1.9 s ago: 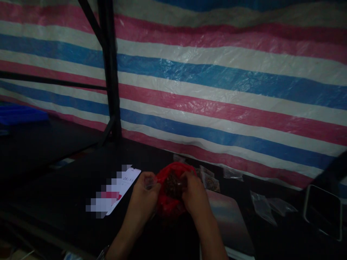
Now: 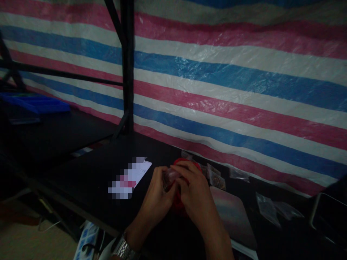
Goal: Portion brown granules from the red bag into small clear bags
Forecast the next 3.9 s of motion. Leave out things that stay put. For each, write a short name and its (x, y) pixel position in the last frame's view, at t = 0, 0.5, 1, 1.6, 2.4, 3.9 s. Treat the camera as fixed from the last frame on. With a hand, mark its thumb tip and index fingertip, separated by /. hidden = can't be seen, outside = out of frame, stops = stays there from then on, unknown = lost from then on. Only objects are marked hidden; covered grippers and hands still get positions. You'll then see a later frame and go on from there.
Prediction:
small clear plastic scoop cup: (172, 176) (192, 174) (192, 191) (185, 190) (181, 187) (176, 183)
small clear zip bag: (166, 182) (155, 172) (157, 178) (160, 184) (157, 184) (164, 196)
left hand: (176, 181)/(172, 172) (164, 163)/(158, 159) unknown
right hand: (180, 179)/(166, 166) (194, 179)/(188, 166) (201, 201)/(186, 185) (187, 196)/(180, 184) (186, 194)/(176, 182) (182, 188)/(172, 175)

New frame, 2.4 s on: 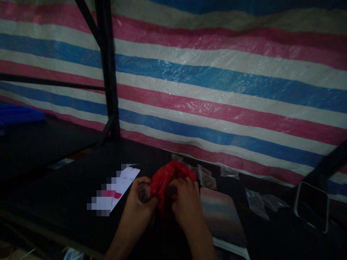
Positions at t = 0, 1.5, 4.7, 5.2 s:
small clear plastic scoop cup: (172, 191) (163, 188) (179, 191) (179, 191)
small clear zip bag: (144, 192) (153, 204) (224, 219) (224, 219)
left hand: (157, 196)/(151, 182) (156, 209)/(151, 191) unknown
right hand: (176, 199)/(165, 188) (170, 194)/(158, 181) (249, 184)/(241, 182) (234, 199)/(228, 200)

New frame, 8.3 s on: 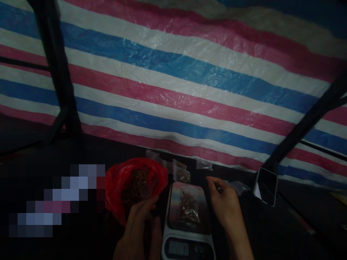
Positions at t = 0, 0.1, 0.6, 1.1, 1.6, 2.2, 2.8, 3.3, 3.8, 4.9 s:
small clear zip bag: (189, 207) (189, 207) (189, 207) (187, 200) (148, 201) (148, 199) (154, 196) (156, 197) (168, 203) (186, 175)
left hand: (153, 215)/(158, 199) (155, 214)/(160, 199) (160, 214)/(165, 196) (160, 209)/(160, 195) (151, 190)/(154, 188) (143, 190)/(149, 195) (154, 187)/(152, 193) (158, 190)/(152, 196) (158, 199)/(165, 194) (156, 203)/(163, 195)
right hand: (208, 178)/(203, 179) (208, 178)/(202, 178) (205, 183)/(199, 186) (190, 181)/(186, 188) (151, 186)/(150, 189) (153, 184)/(150, 191) (156, 186)/(155, 191) (154, 189)/(151, 191) (165, 193)/(164, 201) (220, 185)/(217, 185)

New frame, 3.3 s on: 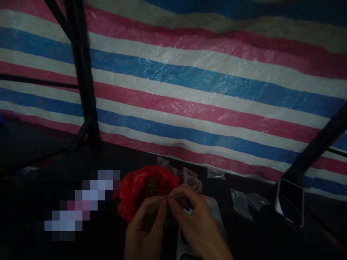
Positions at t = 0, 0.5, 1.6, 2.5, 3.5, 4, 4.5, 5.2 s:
red plastic bag of brown granules: (147, 191) (147, 191) (147, 191) (147, 191) (147, 191) (147, 191) (147, 191) (142, 201)
small clear plastic scoop cup: (158, 198) (158, 198) (158, 198) (158, 198) (158, 198) (159, 200) (153, 199) (162, 213)
small clear zip bag: (170, 207) (181, 215) (198, 185) stops
small clear zip bag: (241, 204) (241, 204) (241, 198) (170, 220) hidden hidden hidden (94, 217)
left hand: (173, 201)/(166, 206) (172, 209)/(179, 204) (170, 215)/(176, 206) (174, 222)/(175, 204) unknown
right hand: (168, 199)/(165, 201) (179, 204)/(179, 213) (235, 197)/(232, 197) (179, 211)/(172, 206) (188, 191)/(183, 188) (160, 205)/(158, 189) (153, 208)/(148, 191) (168, 218)/(154, 205)

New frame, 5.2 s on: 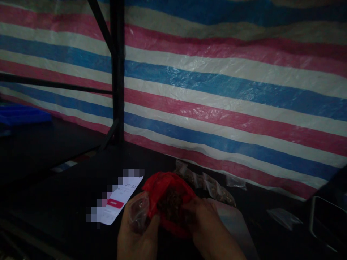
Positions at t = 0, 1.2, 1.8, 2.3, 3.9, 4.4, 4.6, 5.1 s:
red plastic bag of brown granules: (169, 202) (168, 202) (169, 204) (174, 199) (174, 199) (174, 203) (173, 203) (175, 206)
small clear plastic scoop cup: (188, 216) hidden (178, 203) (174, 203) (183, 205) (181, 209) (176, 205) (178, 202)
small clear zip bag: (139, 212) (138, 205) (146, 202) (163, 208) (153, 215) (146, 211) (145, 208) (151, 206)
left hand: (159, 206)/(147, 193) (150, 198)/(146, 189) (162, 193)/(151, 185) (170, 205)/(169, 193) (165, 214)/(152, 204) (163, 208)/(146, 199) (162, 206)/(151, 197) (170, 200)/(160, 190)
right hand: (194, 223)/(179, 207) (190, 210)/(175, 193) (179, 211)/(170, 195) (179, 214)/(165, 191) (191, 215)/(177, 199) (189, 220)/(177, 201) (183, 215)/(172, 198) (181, 210)/(172, 195)

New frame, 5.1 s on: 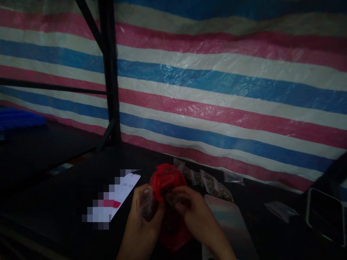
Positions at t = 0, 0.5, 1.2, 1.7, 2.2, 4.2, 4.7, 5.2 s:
red plastic bag of brown granules: (170, 202) (168, 198) (168, 198) (168, 198) (168, 198) (161, 198) (169, 208) (168, 209)
small clear plastic scoop cup: (175, 199) (168, 196) (167, 205) (169, 201) (172, 204) (174, 172) (180, 205) (173, 204)
small clear zip bag: (147, 203) (156, 204) (163, 211) (162, 209) (167, 212) (128, 207) (141, 205) (137, 201)
left hand: (166, 196)/(157, 188) (164, 200)/(163, 192) (173, 208)/(174, 196) (170, 209)/(169, 189) (173, 210)/(173, 192) (150, 200)/(139, 190) (157, 207)/(147, 195) (157, 201)/(149, 192)
right hand: (178, 206)/(169, 192) (173, 207)/(160, 191) (177, 212)/(150, 203) (179, 208)/(159, 195) (182, 211)/(155, 207) (180, 175)/(170, 162) (192, 213)/(176, 202) (183, 214)/(168, 198)

